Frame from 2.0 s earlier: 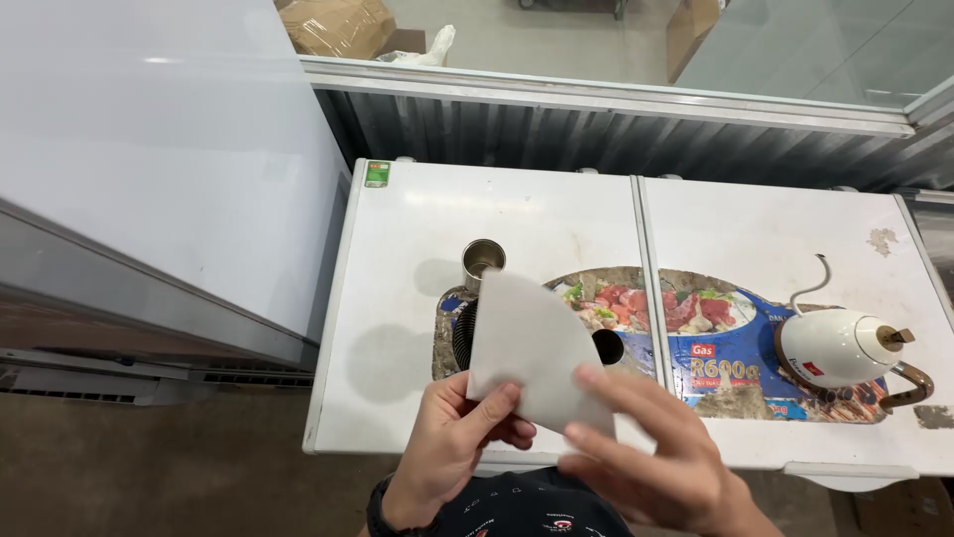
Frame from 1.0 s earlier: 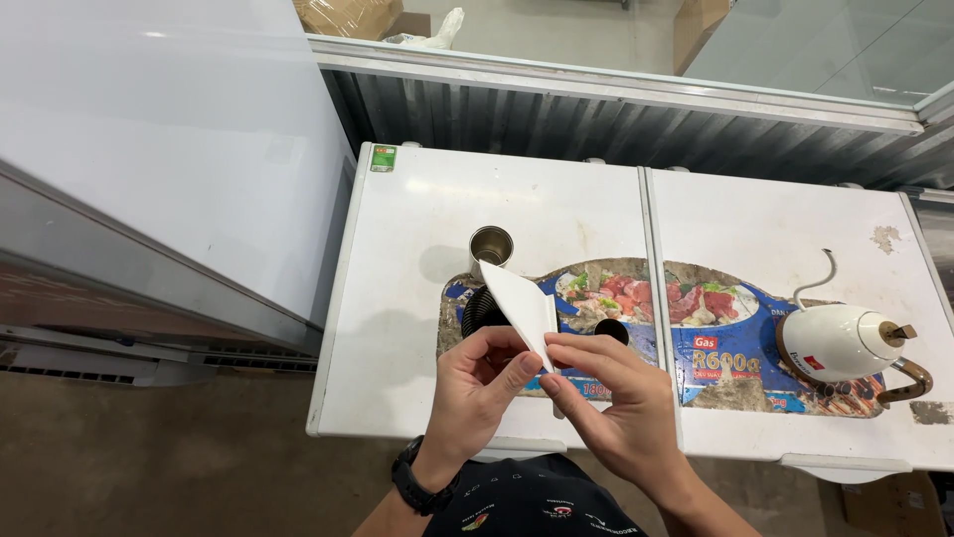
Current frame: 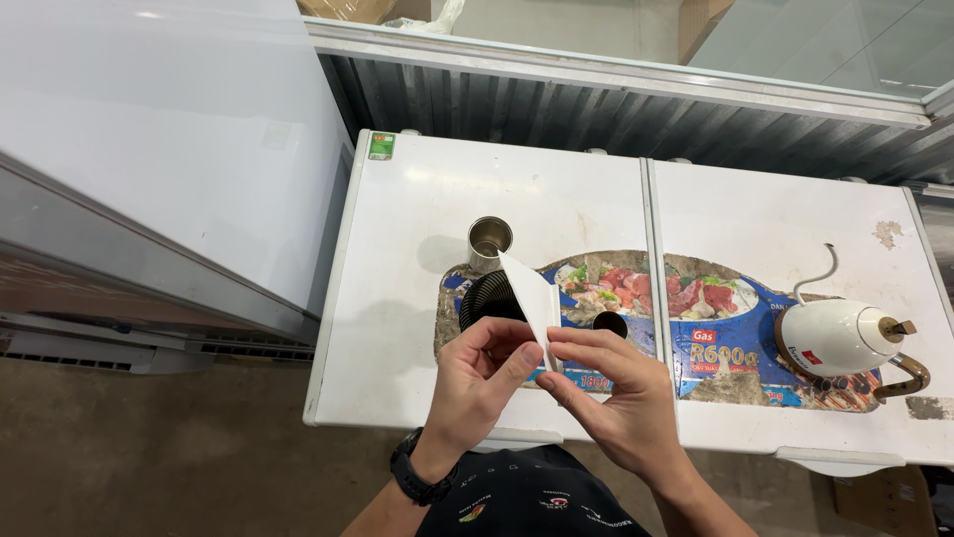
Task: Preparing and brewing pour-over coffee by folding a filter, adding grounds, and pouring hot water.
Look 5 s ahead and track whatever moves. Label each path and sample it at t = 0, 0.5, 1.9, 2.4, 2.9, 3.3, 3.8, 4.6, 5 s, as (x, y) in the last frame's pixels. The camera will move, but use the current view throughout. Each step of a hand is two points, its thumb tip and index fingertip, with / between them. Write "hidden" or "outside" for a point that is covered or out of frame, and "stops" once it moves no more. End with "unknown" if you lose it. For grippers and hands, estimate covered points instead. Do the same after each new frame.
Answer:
white paper coffee filter: (532, 303) (527, 306) (579, 378) (522, 393) (518, 377) (507, 372) (509, 369) (532, 326) (508, 316)
left hand: (537, 349)/(538, 338) (530, 348)/(538, 334) (486, 365)/(485, 300) (465, 380)/(488, 364) (418, 362)/(462, 343) (498, 369)/(495, 358) (505, 373)/(493, 350) (379, 332)/(383, 305) (378, 343)/(384, 321)
right hand: (542, 377)/(546, 349) (535, 380)/(538, 349) (562, 417)/(574, 393) (511, 406)/(504, 393) (528, 383)/(541, 401) (518, 397)/(566, 331) (535, 370)/(526, 380) (584, 326)/(604, 295) (580, 351)/(619, 309)

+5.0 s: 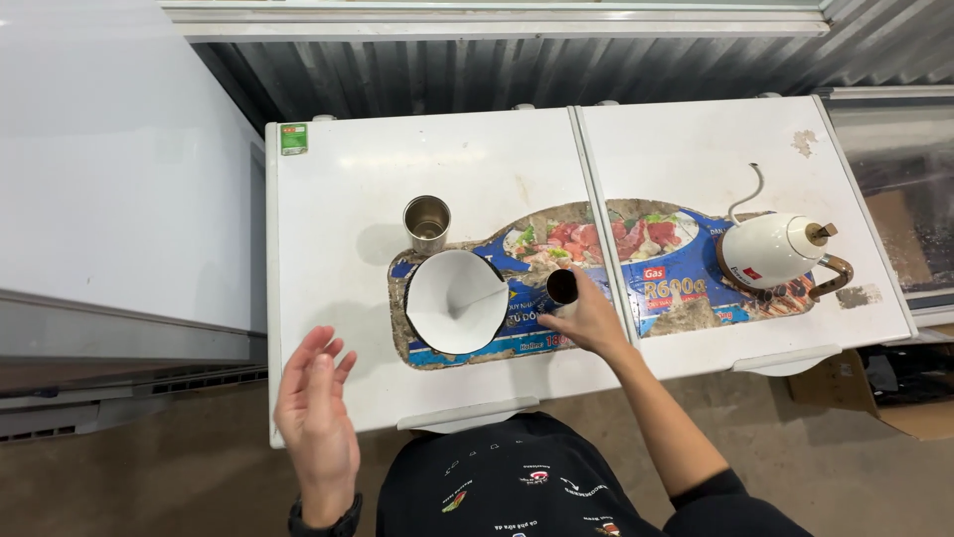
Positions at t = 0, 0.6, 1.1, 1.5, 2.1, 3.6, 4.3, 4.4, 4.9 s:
small dark metal cup: (560, 289) (530, 223) stops
white gooseneck kettle: (772, 249) (772, 249) (772, 249) (779, 251) (771, 265) (626, 367) (630, 371) (632, 370) (641, 373)
left hand: (322, 361)/(326, 334) (341, 394)/(330, 367) (541, 354)/(470, 335) (541, 346)/(466, 341) (527, 303)/(491, 312) (448, 312)/(406, 271) (490, 355)/(420, 270) stops
right hand: (539, 316)/(570, 268) (511, 237)/(537, 204) (845, 219)/(881, 234) (861, 242)/(842, 263) (812, 281)/(809, 307) (707, 382)/(726, 409) (701, 384)/(743, 410) (702, 385)/(740, 410) (704, 386)/(710, 404)

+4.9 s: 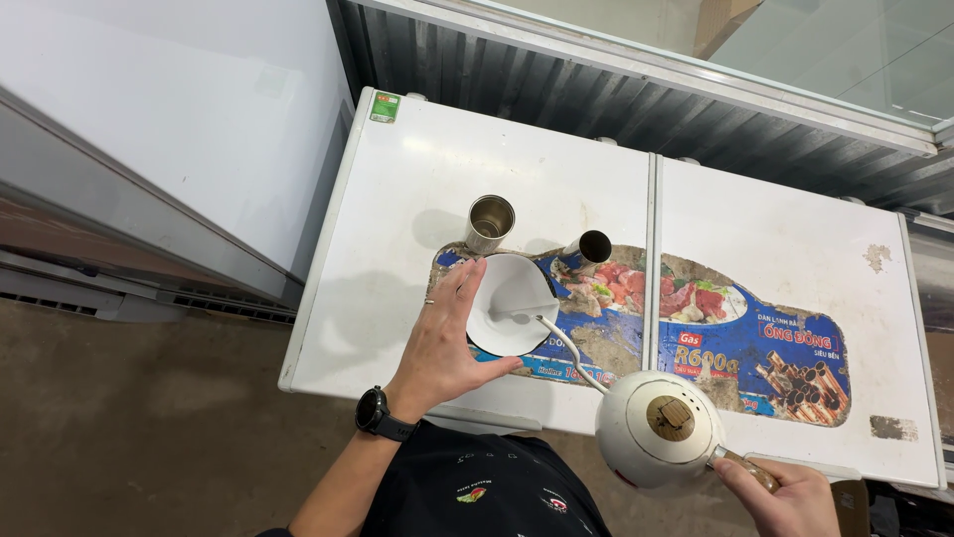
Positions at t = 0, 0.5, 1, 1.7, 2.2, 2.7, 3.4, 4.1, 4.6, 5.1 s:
white gooseneck kettle: (659, 430) (667, 427) (670, 436) (661, 397) (688, 430) (660, 424) (703, 424) (658, 415) (692, 424) (649, 433)
left hand: (519, 361)/(483, 264) (519, 364)/(483, 263) (513, 364)/(478, 264) (507, 362)/(465, 267) (501, 365)/(459, 270) (485, 366)/(439, 276) (466, 368)/(422, 280) (460, 378)/(413, 285) (452, 381)/(413, 292) (444, 399)/(440, 327)
right hand: (719, 464)/(719, 483) (733, 459)/(732, 484) (737, 475)/(736, 476) (726, 421)/(740, 458) (758, 466)/(755, 460) (726, 457)/(762, 491) (769, 458)/(831, 503) (722, 446)/(732, 473) (751, 448)/(828, 489) (720, 471)/(762, 507)

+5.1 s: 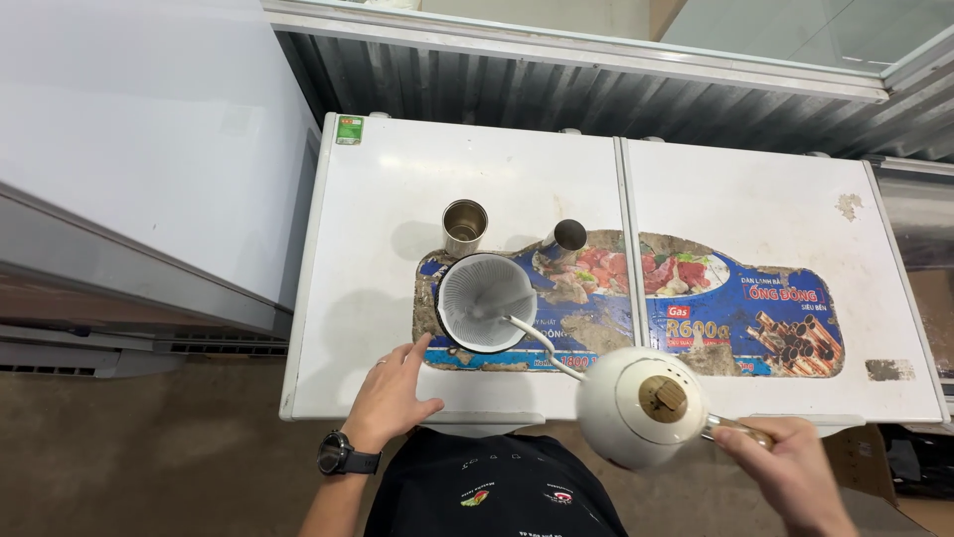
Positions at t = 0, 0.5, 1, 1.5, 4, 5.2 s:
white gooseneck kettle: (642, 407) (634, 371) (706, 321) (695, 316) stops
left hand: (441, 405)/(428, 335) (432, 411)/(416, 362) (436, 422)/(419, 423) (429, 406)/(418, 360) unknown
right hand: (715, 434)/(759, 463) (714, 414)/(721, 449) (739, 348)/(737, 371) (739, 346)/(741, 361) (675, 432)/(659, 387) unknown

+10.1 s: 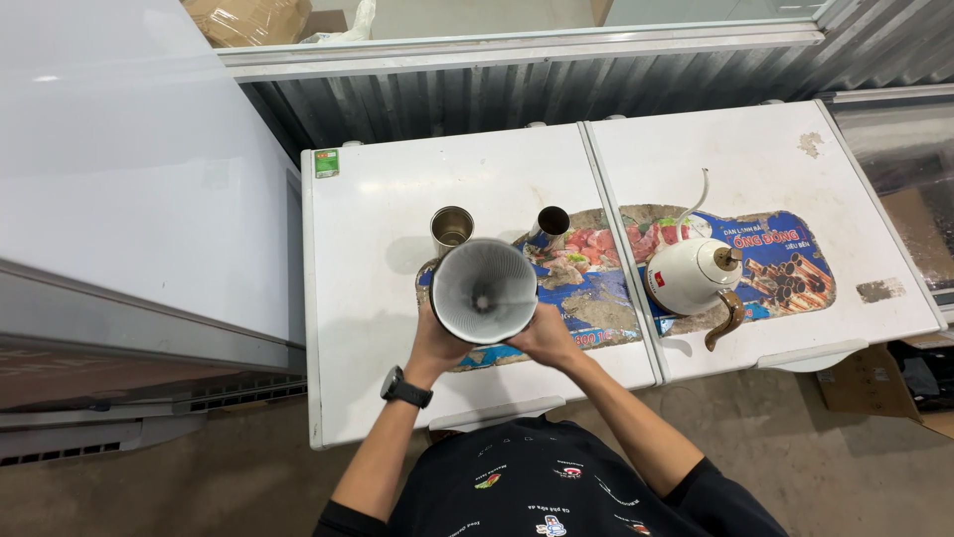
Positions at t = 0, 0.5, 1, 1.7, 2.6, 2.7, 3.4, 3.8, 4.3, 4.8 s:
white paper coffee filter: (484, 289) (474, 164) (478, 148) (439, 117) (410, 118) (408, 119) (401, 119) (432, 167) (504, 277) (514, 290)
black ribbed coffee dripper: (483, 292) (474, 174) (477, 160) (443, 134) (417, 137) (414, 137) (406, 137) (435, 179) (503, 280) (513, 293)
clear glass coffee server: hidden (484, 252) (481, 240) (489, 225) (503, 205) (501, 202) (494, 185) (505, 246) hidden hidden
left hand: (484, 316)/(478, 291) (496, 224)/(465, 200) (494, 208)/(459, 175) (480, 183)/(442, 148) (452, 176)/(412, 147) (449, 176)/(410, 148) (446, 175)/(408, 150) (475, 217)/(432, 187) (505, 310)/(485, 281) (507, 308)/(495, 284)
right hand: (491, 339)/(496, 314) (482, 251)/(515, 246) (481, 238)/(503, 222) (489, 242)/(512, 201) (483, 224)/(484, 208) (488, 223)/(477, 201) (480, 217)/(463, 196) (501, 268)/(524, 230) (509, 323)/(510, 296) (543, 289)/(549, 262)

